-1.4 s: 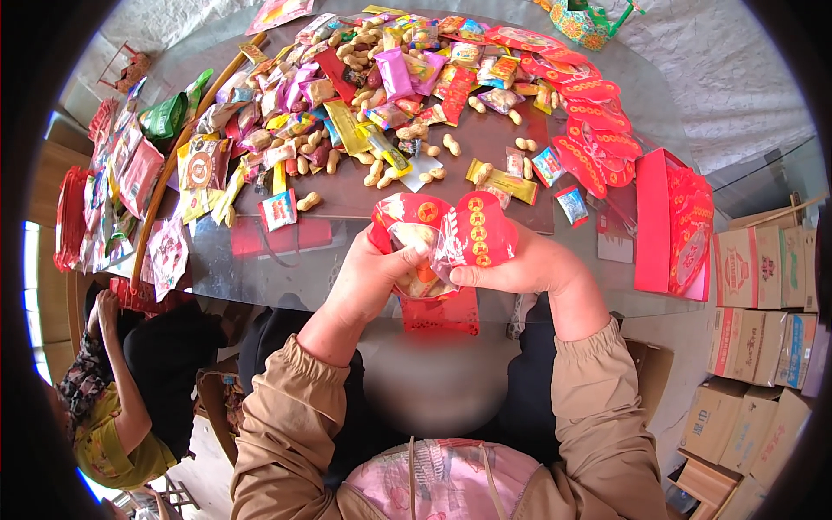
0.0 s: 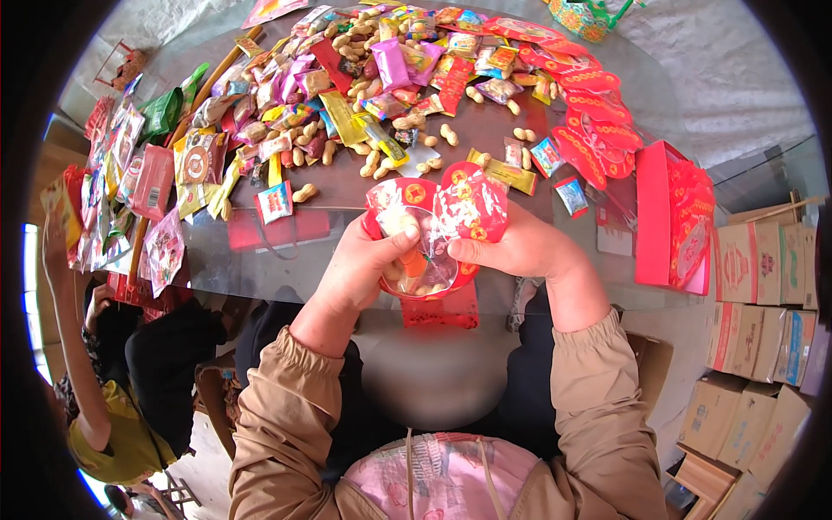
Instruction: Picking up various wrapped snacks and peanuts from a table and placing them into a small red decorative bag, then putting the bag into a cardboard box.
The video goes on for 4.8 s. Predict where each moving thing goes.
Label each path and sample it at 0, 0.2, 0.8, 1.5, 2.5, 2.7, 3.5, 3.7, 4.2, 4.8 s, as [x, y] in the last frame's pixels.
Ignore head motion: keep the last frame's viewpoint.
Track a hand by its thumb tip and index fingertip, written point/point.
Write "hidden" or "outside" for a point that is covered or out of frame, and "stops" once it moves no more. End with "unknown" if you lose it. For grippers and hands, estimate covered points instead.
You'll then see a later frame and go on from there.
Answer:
red decorative snack bag: [432, 234] [436, 218] [403, 214] [403, 220] [423, 224] [422, 222] [361, 191] [351, 186] [334, 173] [333, 170]
red decorative snack bag: [523, 30] [523, 30] [523, 30] [523, 30] [552, 25] [619, 41] [655, 391] [617, 385] [592, 347] [586, 343]
left hand: [413, 229]/[418, 217] [408, 218]/[413, 204] [354, 219]/[369, 196] [353, 223]/[366, 199] [377, 229]/[387, 204] [379, 227]/[389, 200] [318, 196]/[340, 191] [314, 191]/[337, 195] [302, 176]/[321, 172] [303, 176]/[322, 172]
right hand: [450, 250]/[434, 204] [471, 209]/[463, 185] [553, 179]/[558, 151] [542, 170]/[566, 134] [579, 35]/[583, 20] [664, 53]/[669, 31] [666, 386]/[670, 377] [622, 373]/[621, 368] [586, 340]/[583, 334] [577, 349]/[580, 343]

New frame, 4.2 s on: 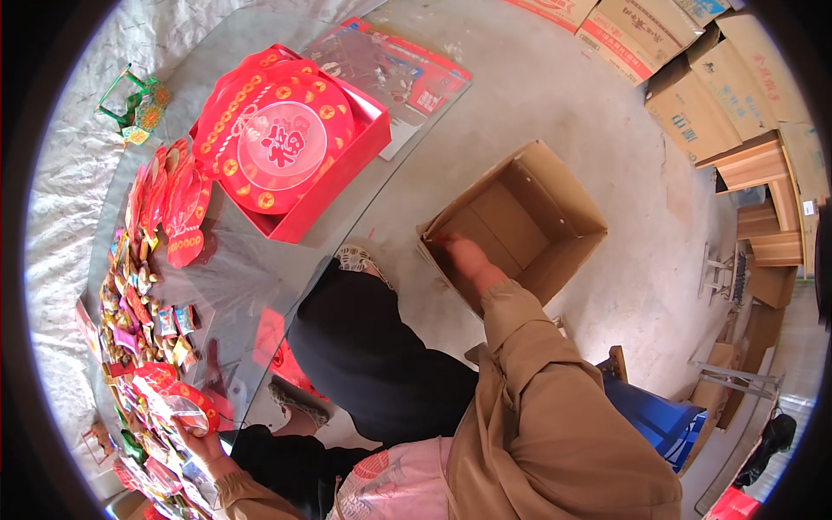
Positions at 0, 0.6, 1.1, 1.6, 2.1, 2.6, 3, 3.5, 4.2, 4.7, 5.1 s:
red decorative snack bag: [179, 398] [176, 400] [180, 409] [188, 405] [192, 400] [178, 406] [168, 415] [166, 425] [179, 414] [182, 407] [186, 401]
red decorative snack bag: [445, 250] [429, 258] stops
red decorative snack bag: [147, 190] [147, 190] [147, 190] [147, 190] [115, 179] [494, 203] [471, 235] [427, 259] hidden hidden hidden
left hand: [173, 419]/[177, 404] [171, 421]/[176, 406] [177, 430]/[178, 411] [182, 427]/[182, 404] [182, 423]/[182, 399] [174, 427]/[175, 408] [171, 432]/[170, 415] [168, 440]/[169, 423] [177, 433]/[177, 415] [177, 426]/[176, 405] [178, 423]/[178, 398]
right hand: [443, 244]/[440, 238] [457, 250]/[457, 240] [412, 217]/[411, 206] [138, 249]/[133, 235] [81, 198]/[68, 191] [527, 182]/[517, 149] [473, 234]/[475, 232] [429, 246]/[431, 246] [487, 211]/[486, 205] [191, 278]/[172, 256] [163, 221]/[160, 206]

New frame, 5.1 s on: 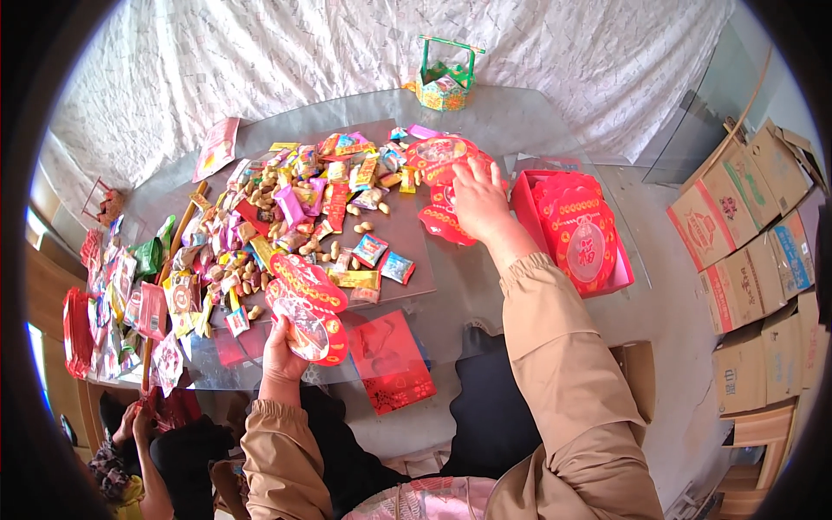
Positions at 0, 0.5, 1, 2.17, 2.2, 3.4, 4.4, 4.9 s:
red decorative snack bag: [307, 309] [300, 306] [271, 300] [255, 292] [255, 293] [255, 291] [254, 293] [280, 310]
red decorative snack bag: [439, 153] [619, 246] [610, 388] [542, 413] [543, 413] [546, 411] [541, 405] hidden
left hand: [277, 314]/[297, 298] [275, 310]/[292, 298] [252, 306]/[269, 293] [243, 304]/[262, 289] [242, 305]/[261, 290] [241, 302]/[259, 289] [241, 305]/[261, 293] [257, 313]/[275, 299]
right hand: [458, 194]/[458, 182] [685, 257]/[688, 239] [614, 395]/[615, 386] [548, 418]/[548, 419] [547, 418]/[548, 419] [558, 419]/[556, 418] [556, 410]/[556, 410] [528, 331]/[529, 310]

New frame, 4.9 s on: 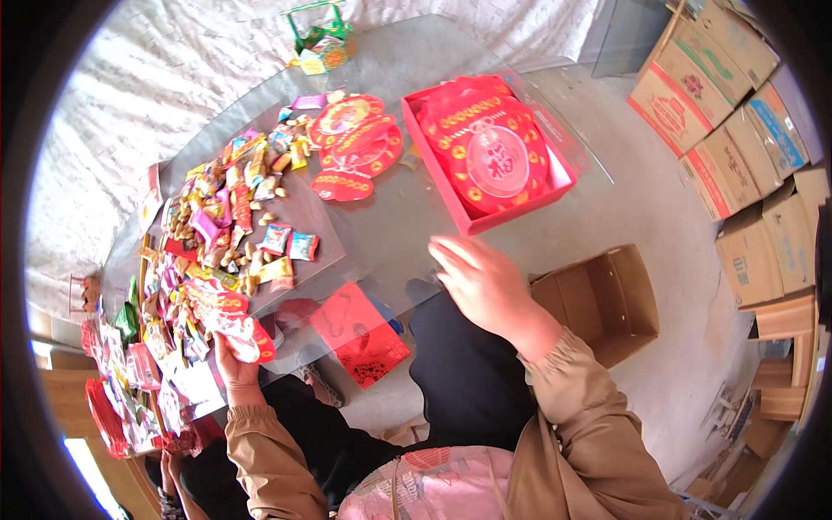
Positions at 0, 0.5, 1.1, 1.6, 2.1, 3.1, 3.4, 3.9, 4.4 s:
red decorative snack bag: [230, 321] [239, 317] [220, 318] [213, 316] [208, 316] [211, 323] [200, 329] [209, 325] [212, 321]
red decorative snack bag: [347, 123] [347, 123] [574, 275] [572, 302] [525, 307] [525, 315] [518, 320] [523, 319] [527, 316]
left hand: [211, 332]/[224, 313] [218, 327]/[235, 309] [203, 330]/[217, 310] [203, 330]/[214, 313] [202, 332]/[216, 312] [204, 335]/[217, 313] [194, 339]/[208, 318] [201, 335]/[214, 314] [200, 332]/[213, 311]
right hand: [447, 274]/[439, 250] [356, 151]/[358, 141] [627, 266]/[643, 227] [582, 306]/[579, 303] [533, 301]/[532, 301] [539, 292]/[538, 292] [533, 292]/[527, 294] [539, 295]/[532, 295] [537, 292]/[538, 290]

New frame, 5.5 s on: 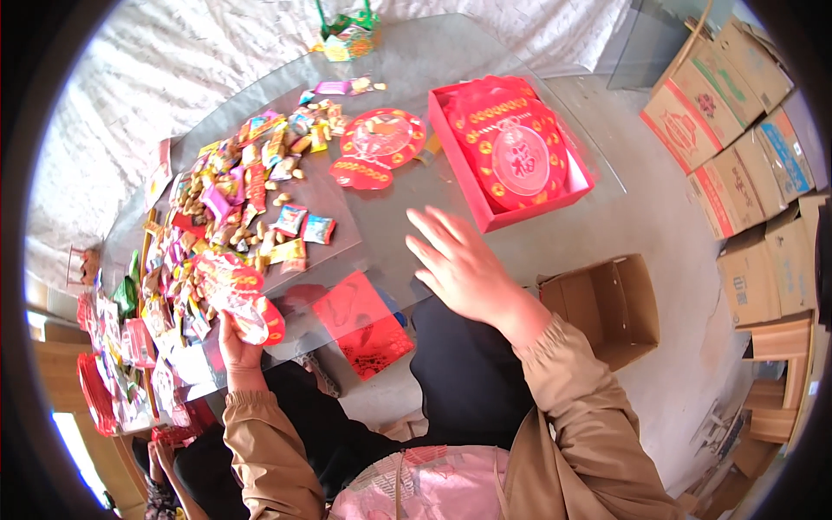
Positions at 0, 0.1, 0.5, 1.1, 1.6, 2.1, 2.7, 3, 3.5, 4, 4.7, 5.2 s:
red decorative snack bag: [239, 298] [242, 295] [247, 295] [226, 295] [211, 291] [205, 290] [210, 295] [208, 294] [207, 295] [216, 297] [228, 299] [242, 295]
red decorative snack bag: [380, 147] [380, 147] [353, 138] [614, 279] [566, 334] [538, 345] [539, 342] [543, 343] [534, 338] [535, 339] [541, 318] hidden
left hand: [221, 311]/[235, 293] [221, 307]/[236, 289] [224, 309]/[238, 289] [206, 305]/[219, 287] [201, 308]/[215, 290] [198, 304]/[210, 288] [200, 311]/[216, 289] stops
right hand: [421, 274]/[413, 242] [390, 244]/[384, 213] [361, 187]/[354, 154] [651, 286]/[658, 260] [571, 334]/[574, 332] [546, 351]/[547, 350] [554, 354]/[552, 355] [558, 353]/[556, 355] [540, 355]/[539, 354] [531, 363]/[526, 352] [563, 329]/[567, 320] [491, 257]/[507, 210]

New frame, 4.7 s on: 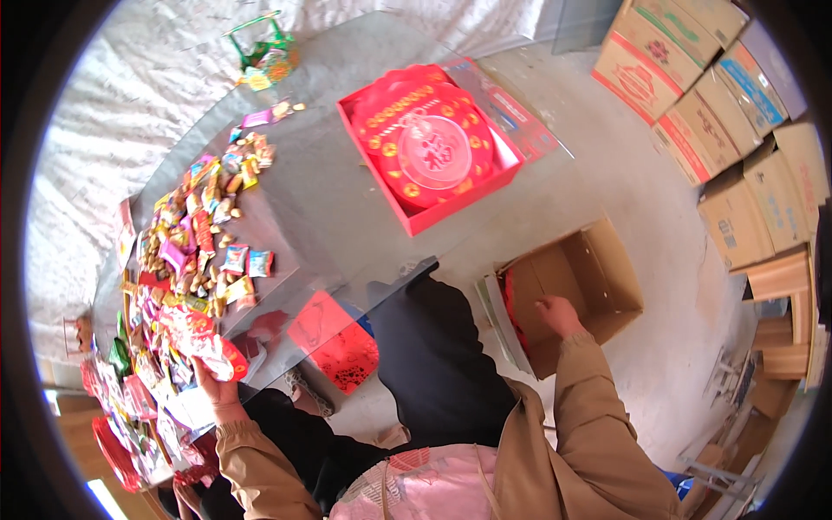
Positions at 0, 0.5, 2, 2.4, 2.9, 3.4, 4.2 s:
red decorative snack bag: [204, 342] [215, 336] [227, 324] [228, 327] [217, 329] [218, 331] [254, 376]
peanut in shell: hidden [232, 238] [259, 225] [230, 272] hidden hidden hidden
small tan wrapped snack: hidden [257, 298] hidden hidden hidden hidden [276, 288]
left hand: [191, 358]/[199, 340] [201, 352]/[208, 333] [210, 342]/[216, 321] [210, 343]/[217, 322] [210, 342]/[220, 323] [214, 343]/[222, 324] [232, 383]/[243, 360]
right hand: [537, 309]/[541, 299] [420, 259]/[422, 209] [247, 233]/[245, 231] [206, 275]/[210, 275] [213, 292]/[211, 290] [207, 299]/[202, 283] [243, 288]/[238, 279]

